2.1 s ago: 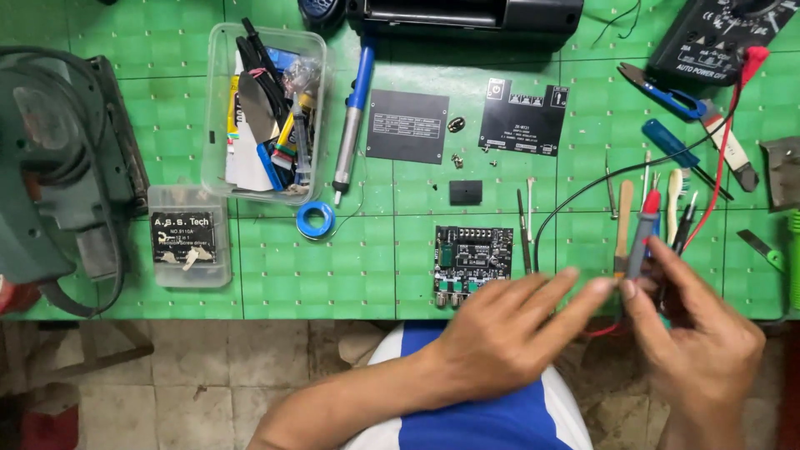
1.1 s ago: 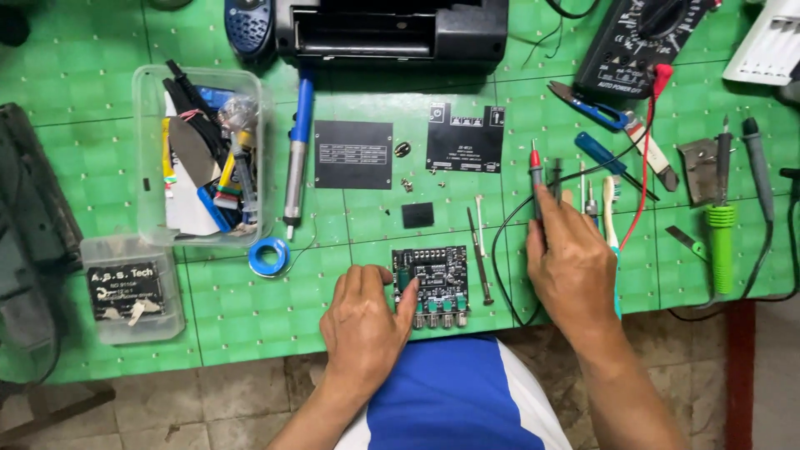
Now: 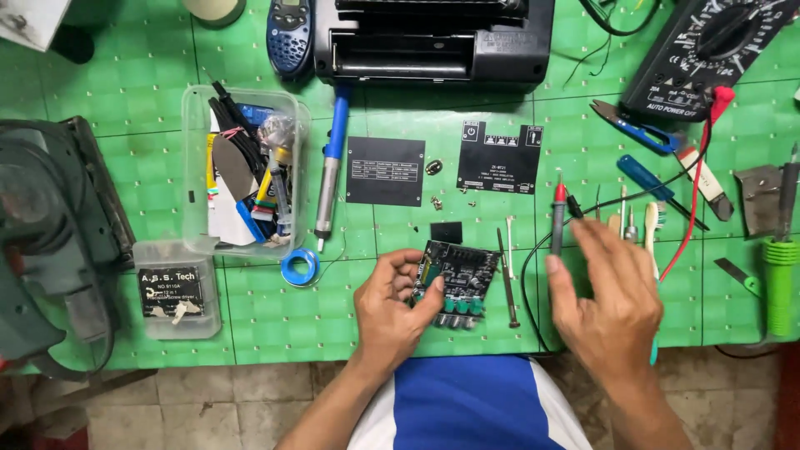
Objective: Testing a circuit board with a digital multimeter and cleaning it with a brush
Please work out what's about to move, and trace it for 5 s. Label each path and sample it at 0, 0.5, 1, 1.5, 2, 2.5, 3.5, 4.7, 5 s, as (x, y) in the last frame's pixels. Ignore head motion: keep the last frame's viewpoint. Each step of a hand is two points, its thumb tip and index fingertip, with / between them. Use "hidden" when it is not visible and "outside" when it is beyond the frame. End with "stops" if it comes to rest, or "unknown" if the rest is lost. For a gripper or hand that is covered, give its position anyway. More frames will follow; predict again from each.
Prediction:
black circuit board with knobs: (455, 283) (481, 271) (482, 269) (482, 262) (497, 267) (502, 301) (501, 302) (441, 286) (423, 296)
left hand: (439, 281)/(421, 257) (467, 265)/(453, 242) (468, 271)/(458, 255) (458, 267)/(438, 230) (466, 278)/(447, 238) (477, 291)/(475, 261) (476, 288)/(470, 266) (395, 288)/(429, 238) (392, 331)/(409, 231)
right hand: (555, 253)/(574, 223) (525, 267)/(520, 241) (529, 269)/(521, 253) (518, 305)/(517, 293) (528, 316)/(521, 306) (546, 274)/(535, 255) (541, 262)/(525, 249) (478, 308)/(486, 291) (447, 324)/(447, 314)

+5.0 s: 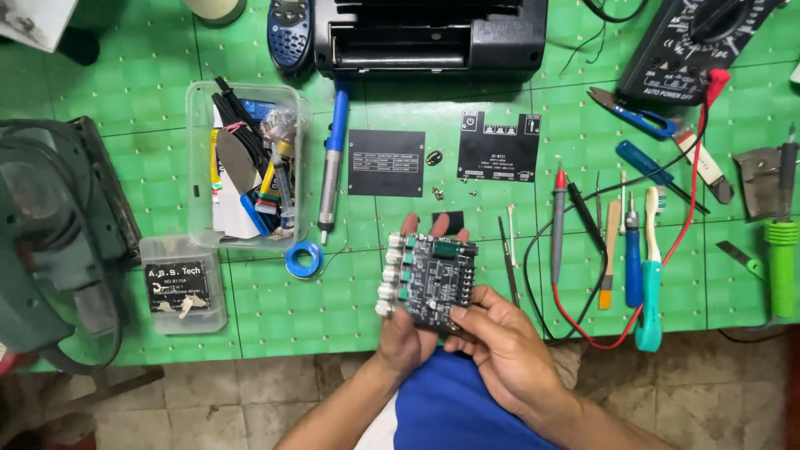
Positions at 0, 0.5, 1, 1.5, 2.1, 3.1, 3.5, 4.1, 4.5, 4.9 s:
black circuit board with knobs: (429, 281) (436, 248) (432, 223) (432, 228) (426, 225) (421, 226) (419, 227) stops
teal and white toothbrush: (651, 267) (651, 267) (651, 267) (651, 267) (649, 262) (511, 298) (520, 306) (530, 316) (548, 316) (545, 315)
left hand: (399, 313)/(413, 218) (351, 237)/(455, 194) (344, 196)/(461, 174) (347, 195)/(462, 180) (346, 193)/(455, 175) (342, 192)/(453, 174) (341, 193)/(451, 175) (334, 194)/(439, 172) stops
right hand: (453, 310)/(453, 302) (440, 296)/(449, 283) (521, 348)/(518, 337) (633, 341)/(630, 328) (649, 276)/(665, 263) (521, 309)/(511, 287) (536, 320)/(522, 298) (541, 329)/(531, 309) (547, 335)/(545, 307) (542, 330)/(538, 302)

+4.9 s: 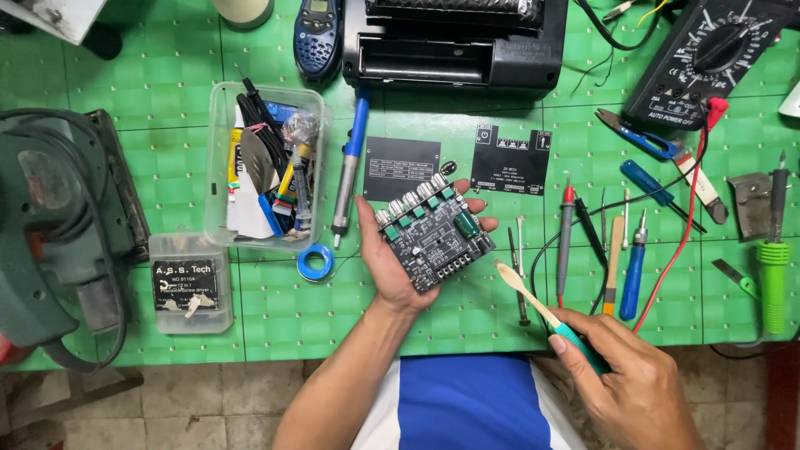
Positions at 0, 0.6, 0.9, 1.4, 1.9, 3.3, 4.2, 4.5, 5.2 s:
teal and white toothbrush: (560, 326) (555, 327) (533, 313) (552, 326) (548, 326) (544, 325) (556, 330) (551, 328) (523, 308)
right hand: (557, 341)/(552, 314) (554, 341)/(548, 314) (539, 326)/(528, 298) (563, 334)/(555, 308) (558, 335)/(549, 305) (549, 335)/(544, 309) (562, 336)/(561, 316) (556, 334)/(555, 312) (523, 313)/(520, 292)

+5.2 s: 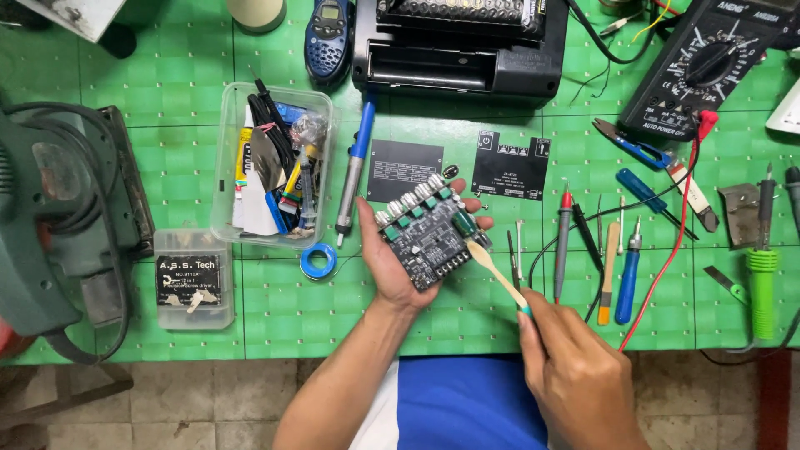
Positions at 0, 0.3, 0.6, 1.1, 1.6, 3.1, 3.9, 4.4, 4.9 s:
teal and white toothbrush: (524, 306) (541, 328) (520, 310) (537, 322) (553, 331) (543, 324) (521, 305) (534, 319) (546, 329)
right hand: (523, 312)/(521, 292) (546, 337)/(541, 315) (520, 319)/(518, 297) (536, 328)/(535, 308) (551, 340)/(551, 318) (545, 328)/(541, 308) (519, 315)/(524, 299) (533, 325)/(535, 308) (549, 337)/(547, 321)

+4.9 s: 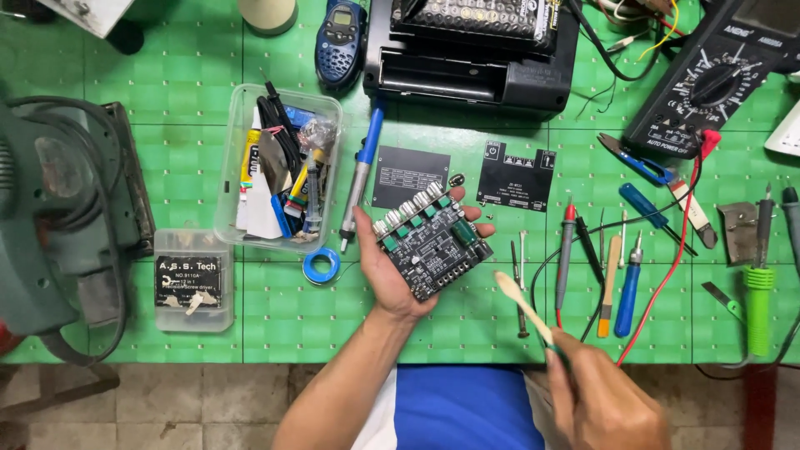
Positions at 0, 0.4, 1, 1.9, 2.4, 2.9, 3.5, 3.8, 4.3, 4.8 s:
teal and white toothbrush: (550, 341) (549, 344) (523, 324) (541, 342) (538, 340) (523, 328) (549, 339) (523, 322) (568, 337) (580, 334)
right hand: (552, 349)/(551, 333) (552, 349)/(554, 335) (522, 327)/(527, 313) (548, 346)/(552, 335) (545, 345)/(551, 334) (524, 335)/(528, 317) (549, 340)/(554, 328) (522, 328)/(525, 310) (571, 337)/(571, 328) (578, 343)/(583, 323)

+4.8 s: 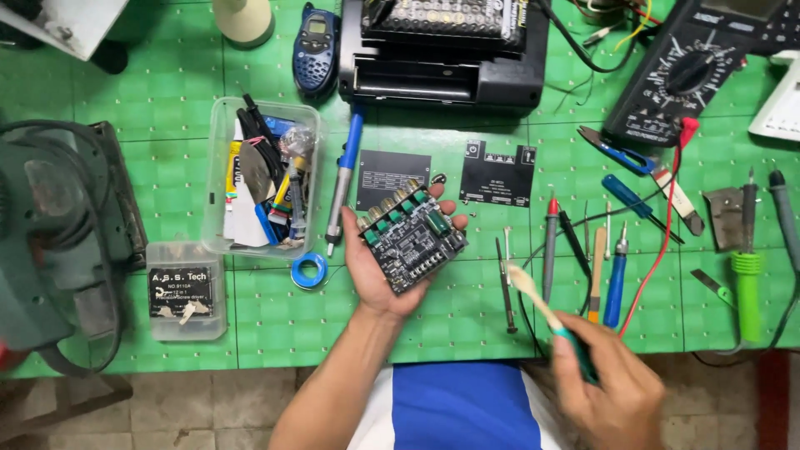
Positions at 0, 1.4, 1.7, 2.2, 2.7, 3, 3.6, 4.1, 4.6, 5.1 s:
black circuit board with knobs: (411, 236) (414, 249) (411, 245) (410, 244) (415, 237) (413, 249) (432, 272) (431, 270) (421, 249) (432, 248)
teal and white toothbrush: (559, 329) (696, 332) (668, 310) (656, 290) (655, 301) stops
left hand: (344, 207)/(436, 189) (333, 226)/(434, 193) (335, 217)/(425, 187) (336, 214)/(428, 185) (352, 205)/(428, 189) (333, 220)/(417, 190) (354, 320)/(403, 212) (349, 307)/(404, 207) (354, 214)/(436, 198) (370, 210)/(452, 218)
right hand: (559, 338)/(565, 318) (690, 337)/(712, 328) (659, 314)/(677, 310) (654, 294)/(657, 284) (536, 294)/(544, 270) (476, 276)/(478, 241) (486, 246)/(471, 231) (493, 250)/(480, 236) (479, 269)/(479, 248) (482, 260)/(475, 244)

